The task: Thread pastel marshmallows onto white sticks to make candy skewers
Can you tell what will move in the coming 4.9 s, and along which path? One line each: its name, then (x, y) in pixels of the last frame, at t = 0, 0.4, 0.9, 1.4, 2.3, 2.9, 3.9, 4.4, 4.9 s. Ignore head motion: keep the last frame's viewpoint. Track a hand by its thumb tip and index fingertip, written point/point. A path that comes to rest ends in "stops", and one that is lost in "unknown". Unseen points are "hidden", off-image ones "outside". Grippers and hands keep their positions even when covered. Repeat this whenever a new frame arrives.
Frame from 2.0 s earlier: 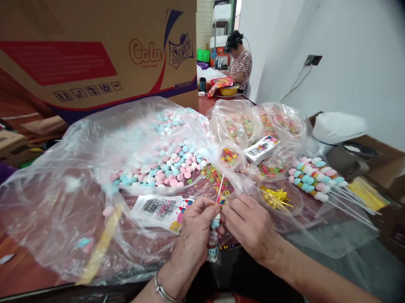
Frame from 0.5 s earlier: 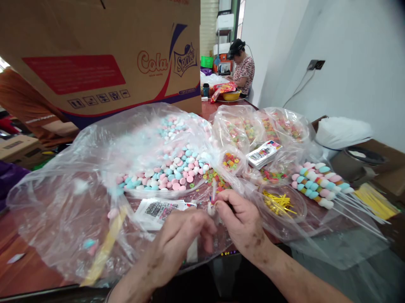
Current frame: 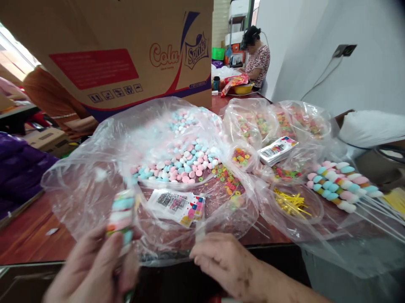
clear printed candy wrapper: (176, 205) (176, 205) (185, 207) (209, 205) (231, 218) (238, 213) (231, 214) (227, 215) (225, 219)
pastel marshmallow skewer with yellow rings: hidden hidden hidden hidden hidden hidden (352, 169) (350, 167) (265, 204)
right hand: (198, 259)/(196, 273) (217, 246)/(216, 261) (218, 248)/(215, 260) (219, 205)/(215, 202) (239, 202)/(247, 212) (244, 203)/(250, 211) (381, 194)/(381, 196) (402, 198)/(389, 197) (322, 215)/(308, 208)

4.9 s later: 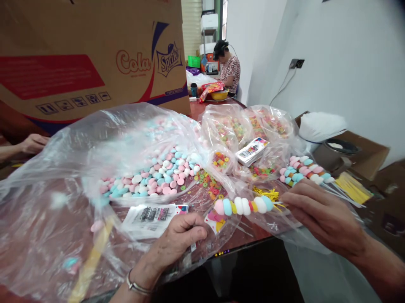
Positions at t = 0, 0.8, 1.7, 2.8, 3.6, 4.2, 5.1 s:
clear printed candy wrapper: (206, 231) (207, 238) (203, 274) (220, 301) (201, 274) (192, 249) (200, 243)
pastel marshmallow skewer with yellow rings: (244, 206) (240, 220) (241, 230) (232, 261) (212, 250) (207, 236) (209, 231)
left hand: (208, 229)/(204, 240) (215, 234)/(207, 244) (239, 268)/(226, 264) (251, 291)/(237, 258) (213, 297)/(211, 271) (215, 267)/(213, 249) (224, 266)/(221, 240)
right hand: (291, 209)/(279, 205) (278, 203)/(272, 208) (267, 200)/(274, 210) (246, 234)/(260, 244) (237, 211)/(241, 221) (233, 208)/(239, 217) (232, 200)/(238, 208)

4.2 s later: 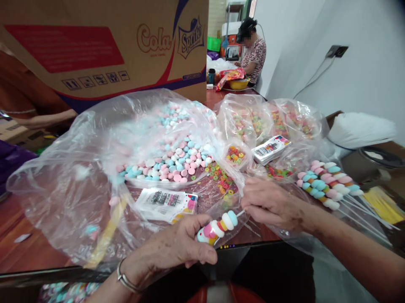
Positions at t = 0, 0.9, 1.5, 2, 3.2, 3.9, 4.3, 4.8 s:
clear printed candy wrapper: (201, 238) (209, 234) (206, 224) (206, 230) (209, 218) (211, 216) (214, 208) (216, 219)
pastel marshmallow skewer with yellow rings: (216, 229) (220, 224) (217, 215) (219, 222) (222, 212) (222, 216) (224, 207) (226, 214)
left hand: (224, 261)/(221, 242) (233, 262)/(229, 234) (226, 244)/(221, 220) (224, 261)/(222, 241) (222, 230)/(219, 219) (210, 214)/(214, 213) (213, 210)/(214, 205) (219, 225)/(228, 209)
right hand: (248, 206)/(252, 216) (247, 198)/(253, 207) (249, 193)/(253, 204) (254, 203)/(252, 207) (257, 202)/(265, 213) (258, 213)/(268, 228) (261, 206)/(262, 217) (253, 201)/(262, 214)

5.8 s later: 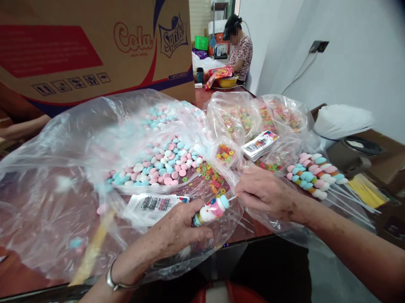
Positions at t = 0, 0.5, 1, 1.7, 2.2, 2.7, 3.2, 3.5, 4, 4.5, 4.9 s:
clear printed candy wrapper: (204, 215) (205, 218) (204, 233) (207, 217) (206, 222) (199, 241) (196, 249) (221, 230) (199, 217) (195, 228) (194, 225)
pastel marshmallow skewer with yellow rings: (209, 213) (208, 216) (203, 235) (206, 223) (206, 226) (199, 244) (195, 250) (221, 230) (199, 216) (195, 228) (194, 225)
gold twist tie: hidden hidden hidden hidden hidden hidden hidden hidden hidden (264, 186) (272, 182)
left hand: (210, 231)/(211, 222) (212, 236)/(212, 226) (224, 208)/(223, 219) (211, 186)/(211, 197) (215, 195)/(212, 203) (218, 206)/(228, 222) (225, 217)/(218, 233) (233, 231)/(229, 242) (207, 198)/(204, 210) (208, 199)/(202, 207) (207, 196)/(199, 203)
right hand: (240, 192)/(244, 201) (235, 198)/(241, 207) (223, 199)/(218, 192) (209, 205)/(210, 190) (216, 198)/(218, 198) (221, 208)/(221, 212) (230, 220)/(217, 207) (233, 233)/(238, 234) (274, 180)/(271, 184) (264, 178)/(265, 185) (277, 173)/(271, 169)

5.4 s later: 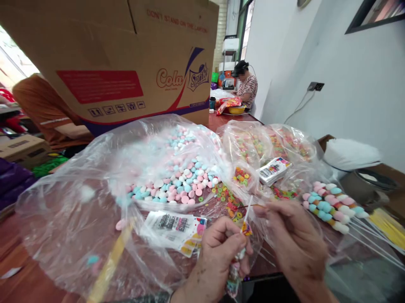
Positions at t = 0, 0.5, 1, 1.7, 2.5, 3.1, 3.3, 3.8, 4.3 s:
clear printed candy wrapper: (235, 269) (206, 250) (216, 250) (207, 254) (203, 284) (215, 217) (231, 246) (143, 224) hidden
pastel marshmallow skewer with yellow rings: (235, 269) (206, 250) (216, 250) (207, 254) (203, 284) (215, 217) (231, 246) (143, 224) hidden
gold twist tie: (263, 206) (208, 218) (215, 216) (216, 212) hidden hidden hidden hidden hidden
left hand: (243, 233)/(239, 241) (217, 219)/(212, 226) (221, 216)/(216, 218) (225, 218)/(223, 222) (238, 278)/(244, 274) (212, 193)/(228, 210) (190, 195)/(216, 220) (155, 230)/(150, 228) (144, 246)/(140, 246)
right hand: (271, 213)/(268, 209) (224, 209)/(222, 209) (230, 213)/(228, 213) (225, 224)/(217, 224) (238, 259)/(238, 267) (223, 199)/(218, 203) (222, 198)/(221, 207) (219, 252)/(224, 270) (264, 224)/(256, 224)

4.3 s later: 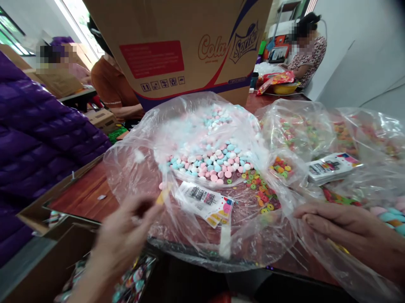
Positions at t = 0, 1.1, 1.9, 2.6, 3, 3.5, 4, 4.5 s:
clear printed candy wrapper: (204, 200) (260, 207) (290, 217) (288, 217) (271, 211) (267, 211) (278, 227) (276, 224)
pastel marshmallow skewer with green and orange rings: hidden hidden hidden outside (382, 218) (302, 214) (294, 224) (287, 222)
left hand: (179, 205)/(176, 203) (250, 205)/(246, 194) (259, 216)/(248, 228) (260, 215)/(255, 227) (253, 210)/(247, 221) (252, 206)/(245, 220) (262, 223)/(251, 234) (260, 222)/(256, 231)
right hand: (305, 221)/(293, 219) (262, 206)/(255, 207) (279, 206)/(286, 227) outside outside (388, 243)/(358, 232) (359, 227)/(336, 222) (342, 227)/(322, 224)

